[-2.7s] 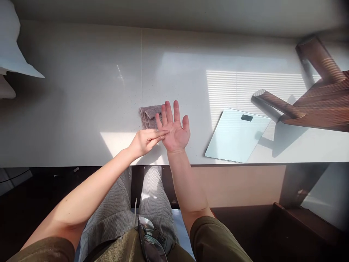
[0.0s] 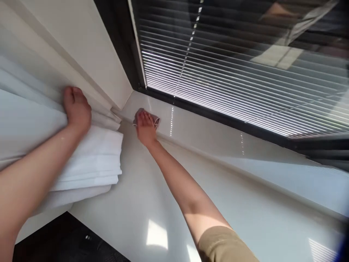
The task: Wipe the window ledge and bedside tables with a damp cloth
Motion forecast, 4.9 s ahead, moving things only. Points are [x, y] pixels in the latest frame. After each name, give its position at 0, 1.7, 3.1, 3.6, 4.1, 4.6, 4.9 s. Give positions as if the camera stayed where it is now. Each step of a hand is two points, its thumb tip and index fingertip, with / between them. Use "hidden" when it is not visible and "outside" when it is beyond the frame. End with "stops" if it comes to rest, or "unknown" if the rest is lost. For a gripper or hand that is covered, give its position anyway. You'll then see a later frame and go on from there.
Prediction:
mauve cleaning cloth: [146, 119] [323, 175] outside outside outside outside outside
right hand: [140, 124]/[138, 113] [280, 162]/[288, 152] outside outside outside outside outside

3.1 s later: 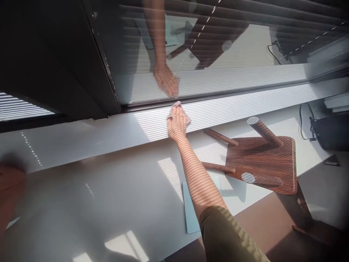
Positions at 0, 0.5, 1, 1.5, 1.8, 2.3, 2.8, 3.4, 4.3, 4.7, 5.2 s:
mauve cleaning cloth: [178, 114] [209, 113] [191, 115] [182, 115] [225, 106] outside outside [318, 104] [265, 97] [255, 99] [250, 102]
right hand: [164, 120]/[170, 109] [195, 112]/[200, 104] [183, 121]/[185, 109] [173, 121]/[173, 110] [219, 104]/[222, 98] outside outside [327, 99]/[320, 91] [256, 104]/[253, 95] [253, 106]/[245, 99] [251, 108]/[244, 100]

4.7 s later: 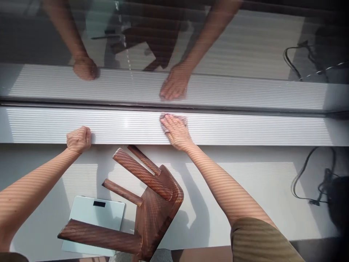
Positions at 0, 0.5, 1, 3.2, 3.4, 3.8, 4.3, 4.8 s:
mauve cleaning cloth: [173, 122] [164, 124] [208, 129] outside outside outside outside outside
right hand: [167, 130]/[163, 119] [163, 132]/[157, 120] [204, 136]/[202, 123] outside outside outside outside outside

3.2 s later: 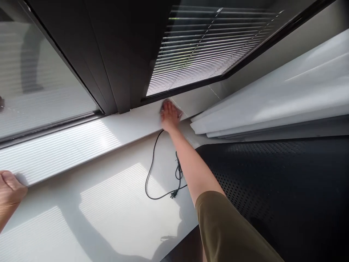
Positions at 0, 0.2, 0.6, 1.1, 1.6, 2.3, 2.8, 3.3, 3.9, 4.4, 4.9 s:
mauve cleaning cloth: [171, 111] [146, 121] [189, 102] [207, 96] [213, 90] [243, 79] [223, 94] [191, 106] [195, 101] [242, 79] [243, 89]
right hand: [163, 114]/[165, 105] [137, 129]/[133, 118] [180, 105]/[184, 97] [198, 96]/[201, 91] [207, 87]/[210, 82] [239, 75]/[244, 71] [225, 90]/[218, 90] [195, 97]/[187, 99] [191, 99]/[194, 96] [235, 76]/[240, 73] [243, 87]/[241, 85]

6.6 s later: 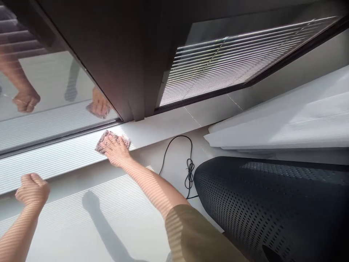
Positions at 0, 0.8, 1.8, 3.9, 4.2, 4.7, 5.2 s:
mauve cleaning cloth: [111, 143] [77, 149] [50, 164] outside outside outside outside
left hand: [33, 172]/[38, 173] [53, 164]/[55, 164] [4, 239]/[12, 241] outside outside outside outside
right hand: [106, 151]/[102, 142] [72, 160]/[69, 151] [38, 170]/[46, 157] outside outside outside unknown

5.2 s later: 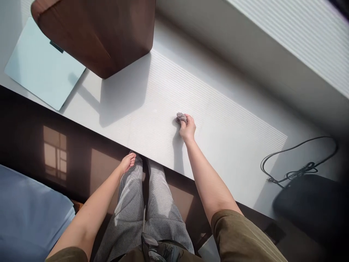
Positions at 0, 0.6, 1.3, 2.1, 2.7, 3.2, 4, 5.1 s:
mauve cleaning cloth: [148, 147] [140, 170] outside outside outside outside outside outside
left hand: [138, 153]/[134, 156] [123, 163]/[118, 165] outside outside outside outside outside outside

